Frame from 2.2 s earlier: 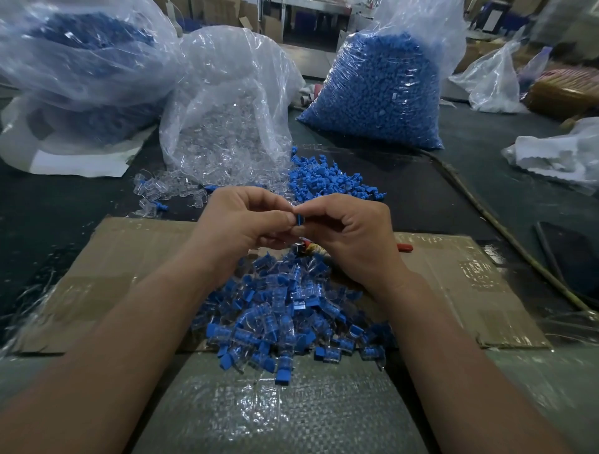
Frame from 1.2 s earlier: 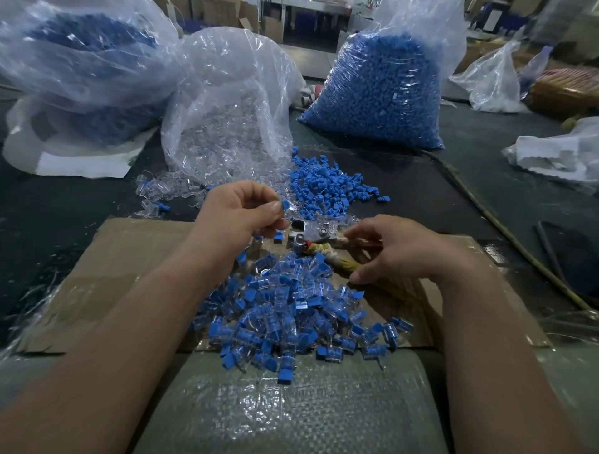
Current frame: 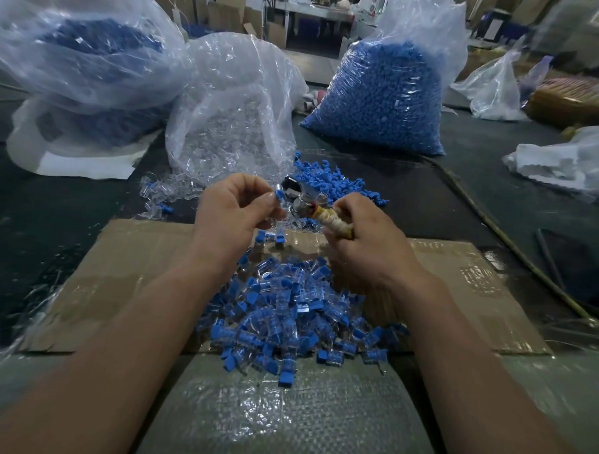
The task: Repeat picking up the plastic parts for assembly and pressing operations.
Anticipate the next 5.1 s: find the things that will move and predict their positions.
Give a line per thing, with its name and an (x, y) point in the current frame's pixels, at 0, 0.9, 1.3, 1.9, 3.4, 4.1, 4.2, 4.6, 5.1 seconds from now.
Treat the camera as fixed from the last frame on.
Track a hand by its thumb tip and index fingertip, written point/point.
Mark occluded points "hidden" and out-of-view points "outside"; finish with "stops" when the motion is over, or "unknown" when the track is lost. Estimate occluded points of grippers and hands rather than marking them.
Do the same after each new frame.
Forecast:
pliers with taped handles: (324, 214) (317, 217) (317, 217) (330, 236) (344, 264) stops
clear plastic housing: hidden hidden hidden hidden (264, 206) (268, 208) (266, 203) (254, 196) (272, 203)
left hand: (274, 196)/(277, 194) (271, 199)/(276, 198) (270, 199)/(276, 198) (270, 199)/(274, 194) (265, 206)/(265, 193) (267, 208)/(266, 202) (262, 203)/(263, 199) (250, 193)/(253, 189) (268, 210)/(271, 196)
right hand: (319, 228)/(330, 218) (318, 239)/(322, 230) (319, 238)/(323, 231) (333, 253)/(330, 233) (376, 204)/(370, 209) (371, 212)/(368, 214) (370, 213)/(367, 215) (362, 218)/(359, 218) (355, 199)/(344, 199)

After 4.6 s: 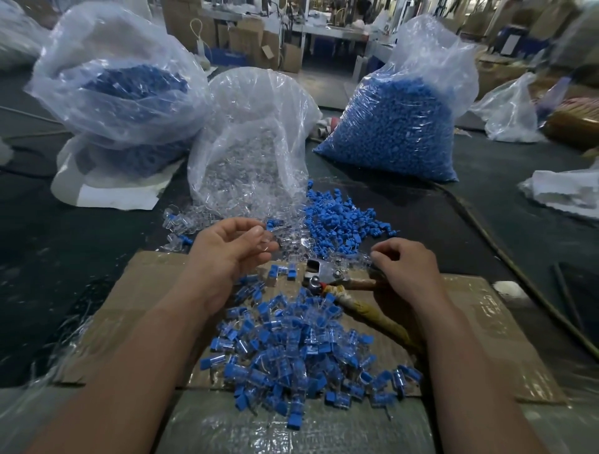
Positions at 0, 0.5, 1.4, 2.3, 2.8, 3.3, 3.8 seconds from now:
clear plastic housing: (266, 233) (283, 241) (286, 243) (294, 251) (294, 255) (300, 257) (300, 262)
small blue plastic insert: hidden (360, 230) (360, 229) (300, 247) (300, 255) (305, 258) (304, 263)
left hand: (263, 231)/(265, 226) (279, 248)/(282, 234) (281, 251)/(286, 241) (296, 254)/(300, 244) (294, 260)/(297, 253) (300, 267)/(303, 258) (300, 265)/(299, 261)
right hand: (371, 250)/(367, 249) (364, 231)/(353, 230) (358, 226)/(360, 227) (298, 251)/(299, 251) (293, 265)/(291, 238) (298, 267)/(297, 240) (294, 270)/(293, 252)

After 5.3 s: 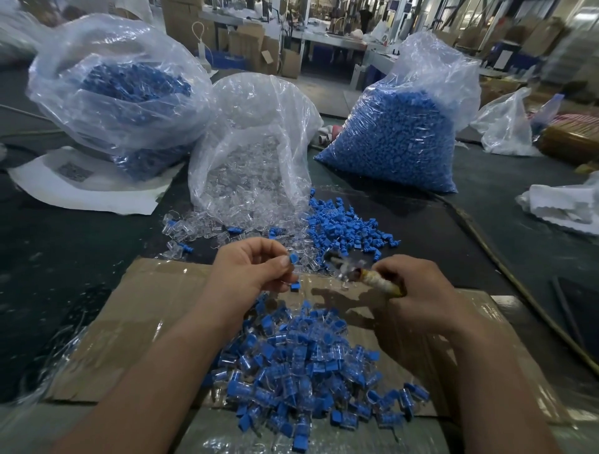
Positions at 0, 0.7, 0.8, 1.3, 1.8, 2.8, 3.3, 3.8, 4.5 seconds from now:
pliers with taped handles: (369, 275) (337, 266) (337, 268) (336, 272) (337, 276) (353, 289) (350, 300) (417, 303) (417, 303)
clear plastic housing: hidden hidden hidden hidden hidden hidden hidden (301, 257) (290, 248)
left hand: (288, 262)/(289, 259) (291, 253)/(296, 250) (292, 254)/(297, 251) (290, 255)/(297, 253) (289, 257)/(296, 254) (291, 267)/(291, 265) (305, 293)/(303, 299) (299, 252)/(303, 246) (286, 245)/(291, 249)
right hand: (377, 294)/(366, 282) (335, 294)/(340, 271) (333, 295)/(338, 272) (333, 300)/(341, 286) (335, 303)/(343, 289) (342, 313)/(343, 279) (338, 324)/(340, 271) (369, 262)/(369, 263) (374, 258)/(367, 251)

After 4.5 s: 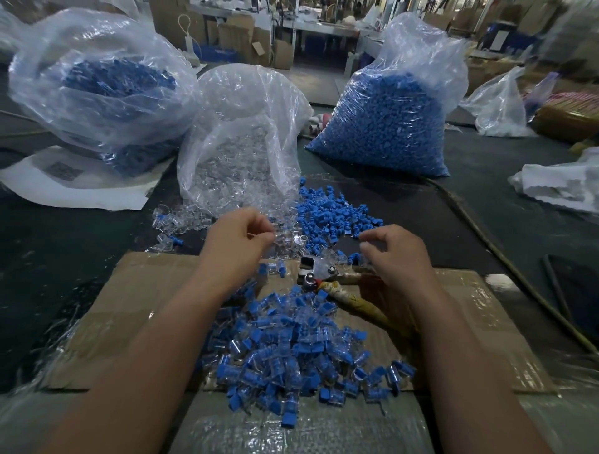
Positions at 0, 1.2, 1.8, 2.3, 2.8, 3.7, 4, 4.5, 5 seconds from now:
pliers with taped handles: (346, 290) (346, 290) (346, 290) (346, 290) (346, 290) (346, 290) (346, 290) (341, 287) (337, 275)
clear plastic housing: (275, 234) (287, 250) (292, 254) (295, 257) (293, 257) (298, 259) (296, 261) (285, 251) (283, 252)
small blue plastic insert: hidden (325, 237) (296, 249) (299, 252) (297, 255) (302, 260) (299, 262) (288, 248) (286, 250)
left hand: (272, 231)/(276, 234) (285, 251)/(285, 250) (291, 256)/(288, 251) (296, 261)/(298, 250) (295, 260)/(292, 254) (298, 267)/(296, 259) (296, 264)/(295, 259) (284, 255)/(283, 251) (282, 255)/(283, 252)
right hand: (361, 242)/(355, 235) (320, 240)/(320, 233) (294, 253)/(294, 250) (291, 256)/(298, 256) (288, 264)/(285, 234) (298, 264)/(294, 239) (291, 270)/(290, 240) (342, 316)/(339, 262) (345, 292)/(346, 277)

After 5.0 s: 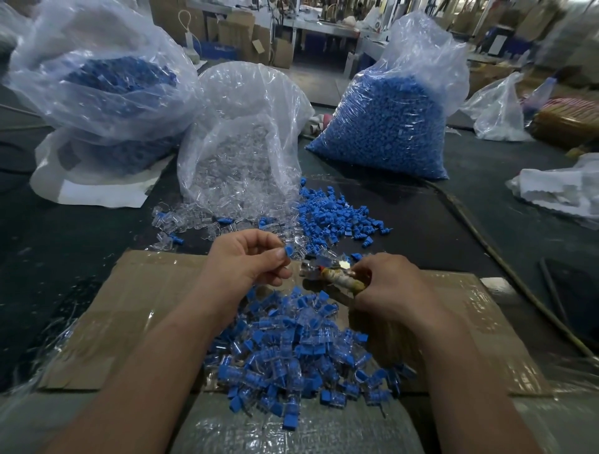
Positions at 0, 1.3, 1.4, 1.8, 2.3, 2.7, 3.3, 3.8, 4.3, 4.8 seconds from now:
pliers with taped handles: (339, 276) (320, 260) (321, 260) (321, 261) (348, 272) (346, 281) (344, 283) (352, 292) stops
small blue plastic insert: (289, 251) (283, 240) (284, 241) (283, 242) (292, 253) hidden hidden hidden hidden hidden
left hand: (285, 256)/(285, 253) (278, 242)/(282, 239) (278, 242)/(283, 240) (276, 244)/(281, 243) (285, 253)/(288, 248) (313, 302)/(316, 296) (259, 222)/(265, 218) (258, 231)/(262, 226) (271, 235)/(275, 221) (273, 236)/(273, 234)
right hand: (347, 294)/(347, 279) (325, 282)/(327, 269) (329, 281)/(330, 272) (330, 284)/(332, 277) (353, 298)/(343, 266) (342, 306)/(345, 261) (339, 284)/(340, 262) (378, 240)/(371, 235) stops

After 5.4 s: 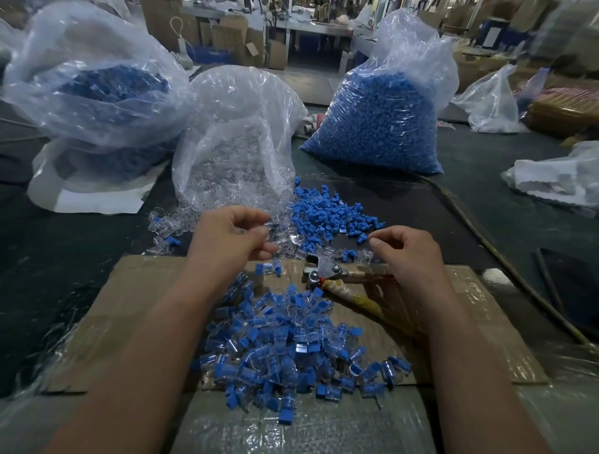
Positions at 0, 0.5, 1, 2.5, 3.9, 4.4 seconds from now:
pliers with taped handles: (348, 288) (348, 288) (348, 288) (348, 288) (342, 276) (327, 250)
clear plastic housing: (269, 225) (280, 247) (286, 248) (299, 262) (283, 253) (278, 247)
small blue plastic insert: hidden hidden (355, 229) (302, 262) (286, 251) (281, 245)
left hand: (262, 232)/(270, 219) (276, 254)/(282, 240) (280, 254)/(282, 246) (299, 271)/(300, 259) (282, 256)/(282, 252) (276, 249)/(278, 245)
right hand: (368, 237)/(363, 235) (354, 248)/(348, 241) (352, 224)/(349, 227) (296, 272)/(294, 240) (351, 301)/(351, 280) (329, 277)/(335, 249)

